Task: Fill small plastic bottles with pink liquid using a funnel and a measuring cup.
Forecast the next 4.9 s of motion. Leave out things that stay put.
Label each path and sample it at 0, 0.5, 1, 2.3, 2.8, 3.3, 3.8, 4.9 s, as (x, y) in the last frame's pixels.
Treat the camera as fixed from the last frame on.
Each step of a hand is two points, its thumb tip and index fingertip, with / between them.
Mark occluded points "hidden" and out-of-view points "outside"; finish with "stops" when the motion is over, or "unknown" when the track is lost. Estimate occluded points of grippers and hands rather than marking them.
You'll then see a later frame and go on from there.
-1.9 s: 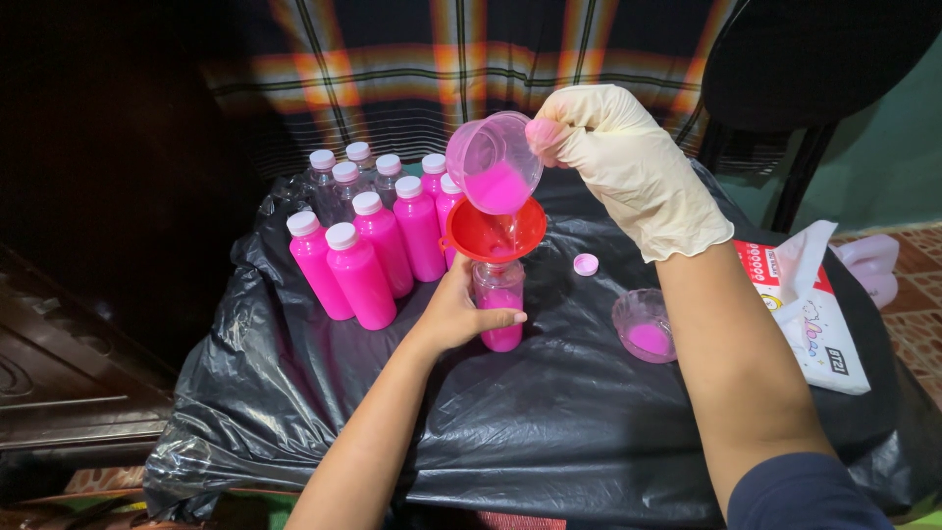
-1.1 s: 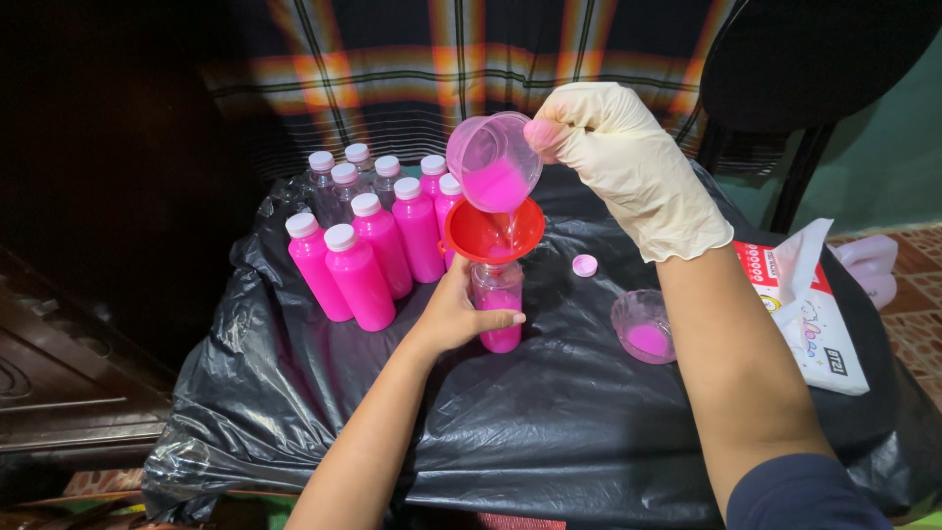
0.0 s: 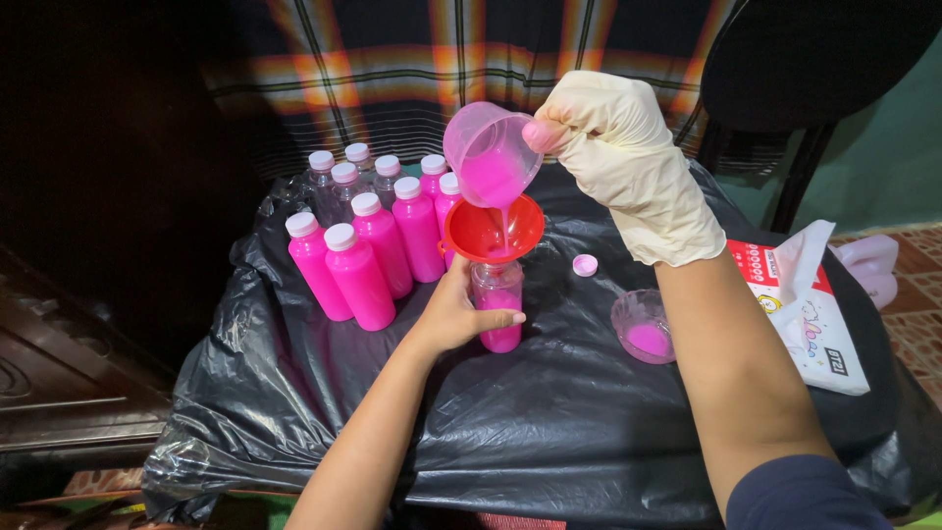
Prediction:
clear plastic measuring cup: (492, 153) (493, 145) (496, 132) (493, 135) (500, 125) stops
left hand: (521, 317)/(498, 239) (522, 317)/(497, 237) (522, 318)/(497, 239) (492, 310)/(496, 237) (489, 311)/(493, 231) (513, 312)/(501, 245) stops
right hand: (521, 122)/(544, 145) (525, 119)/(542, 138) (533, 112)/(547, 124) (532, 127)/(555, 125) (540, 120)/(555, 119) (541, 124)/(561, 120) (542, 124)/(551, 127) (541, 127)/(553, 126)

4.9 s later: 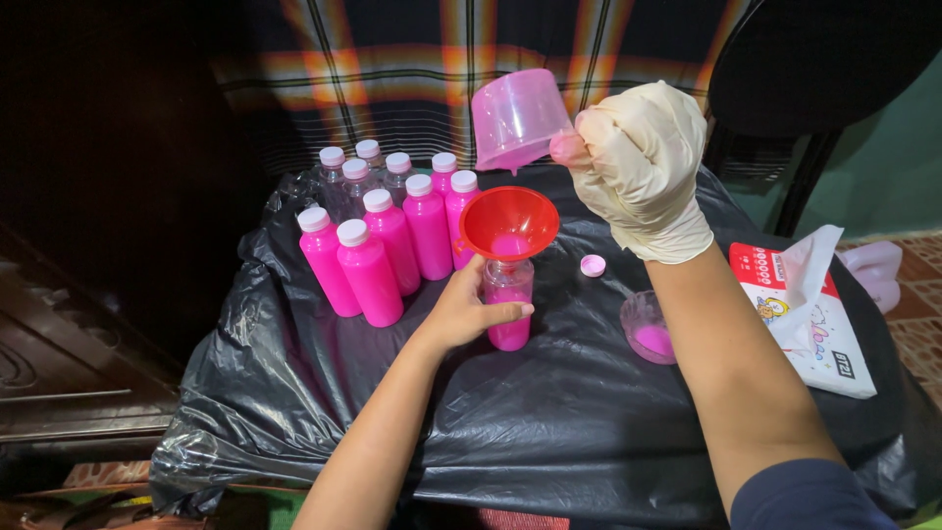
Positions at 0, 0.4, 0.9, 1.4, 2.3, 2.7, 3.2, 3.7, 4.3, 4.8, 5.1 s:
clear plastic measuring cup: (521, 119) (518, 118) (518, 121) (514, 130) (517, 164) (516, 185) (517, 187) (514, 189) (517, 179) (545, 166) (676, 246)
right hand: (563, 126)/(575, 126) (557, 131)/(570, 134) (559, 126)/(573, 134) (548, 144)/(568, 146) (546, 174)/(565, 169) (550, 198)/(557, 199) (550, 201)/(561, 201) (550, 201)/(560, 201) (547, 155)/(557, 179) (577, 154)/(588, 172) (713, 220)/(748, 270)

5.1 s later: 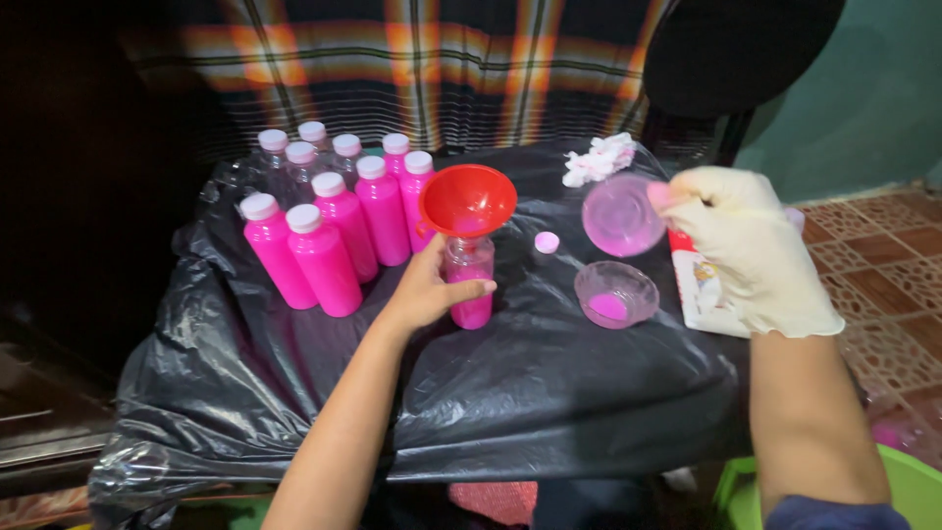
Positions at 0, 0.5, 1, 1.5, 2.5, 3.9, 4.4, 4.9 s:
clear plastic measuring cup: (624, 215) (634, 271) (620, 290) (620, 290) (632, 270) (644, 276) (644, 283) (646, 284)
left hand: (490, 287)/(478, 232) (492, 290)/(478, 230) (493, 291)/(479, 231) (493, 291)/(479, 230) (494, 291)/(477, 226) (502, 302)/(480, 249) stops
right hand: (655, 189)/(687, 233) (660, 263)/(660, 263) (671, 252)/(671, 259) (649, 274)/(656, 295) (664, 266)/(666, 276) (674, 269)/(677, 283) (665, 272)/(672, 292) (671, 274)/(679, 297)

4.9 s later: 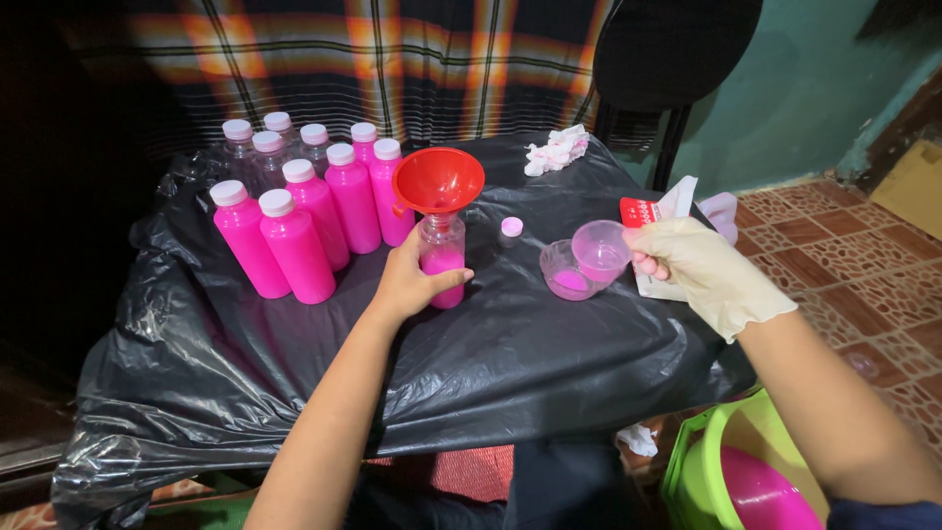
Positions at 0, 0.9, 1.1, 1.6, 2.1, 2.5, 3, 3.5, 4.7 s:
clear plastic measuring cup: (601, 250) (800, 394) (844, 439) (814, 476) (801, 484) (781, 492) (773, 495) (777, 472) (776, 484)
right hand: (621, 239)/(628, 259) (850, 380)/(867, 426) (885, 429)/(923, 477) (841, 476)/(876, 512) (815, 476)/(830, 503) (792, 481)/(807, 498) (787, 488)/(791, 496) (793, 469)/(806, 490) (792, 441)/(791, 443)

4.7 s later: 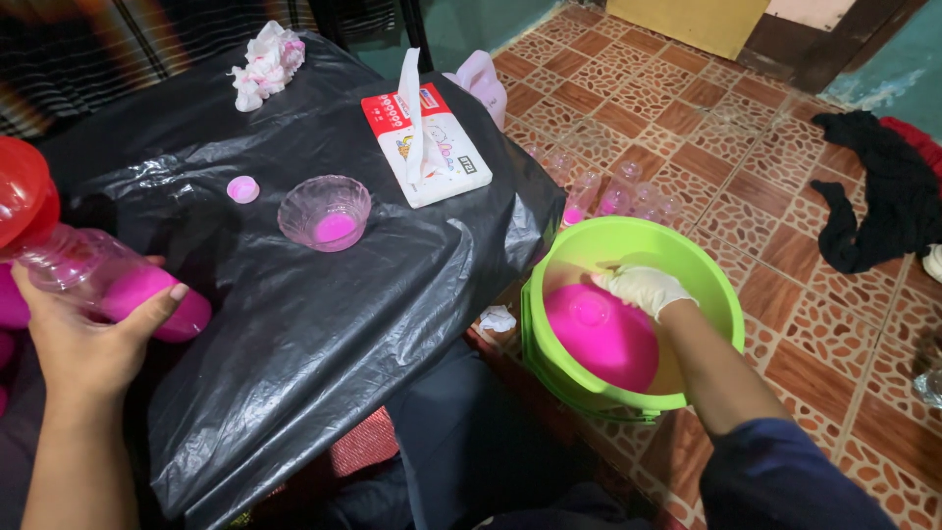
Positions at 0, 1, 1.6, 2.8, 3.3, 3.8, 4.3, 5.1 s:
right hand: (586, 271)/(591, 269) (595, 304)/(607, 319) (581, 302)/(586, 287) (593, 294)/(578, 286) (594, 295)/(578, 285) (583, 317)/(592, 319) (594, 315)/(605, 317) (586, 308)/(585, 310)

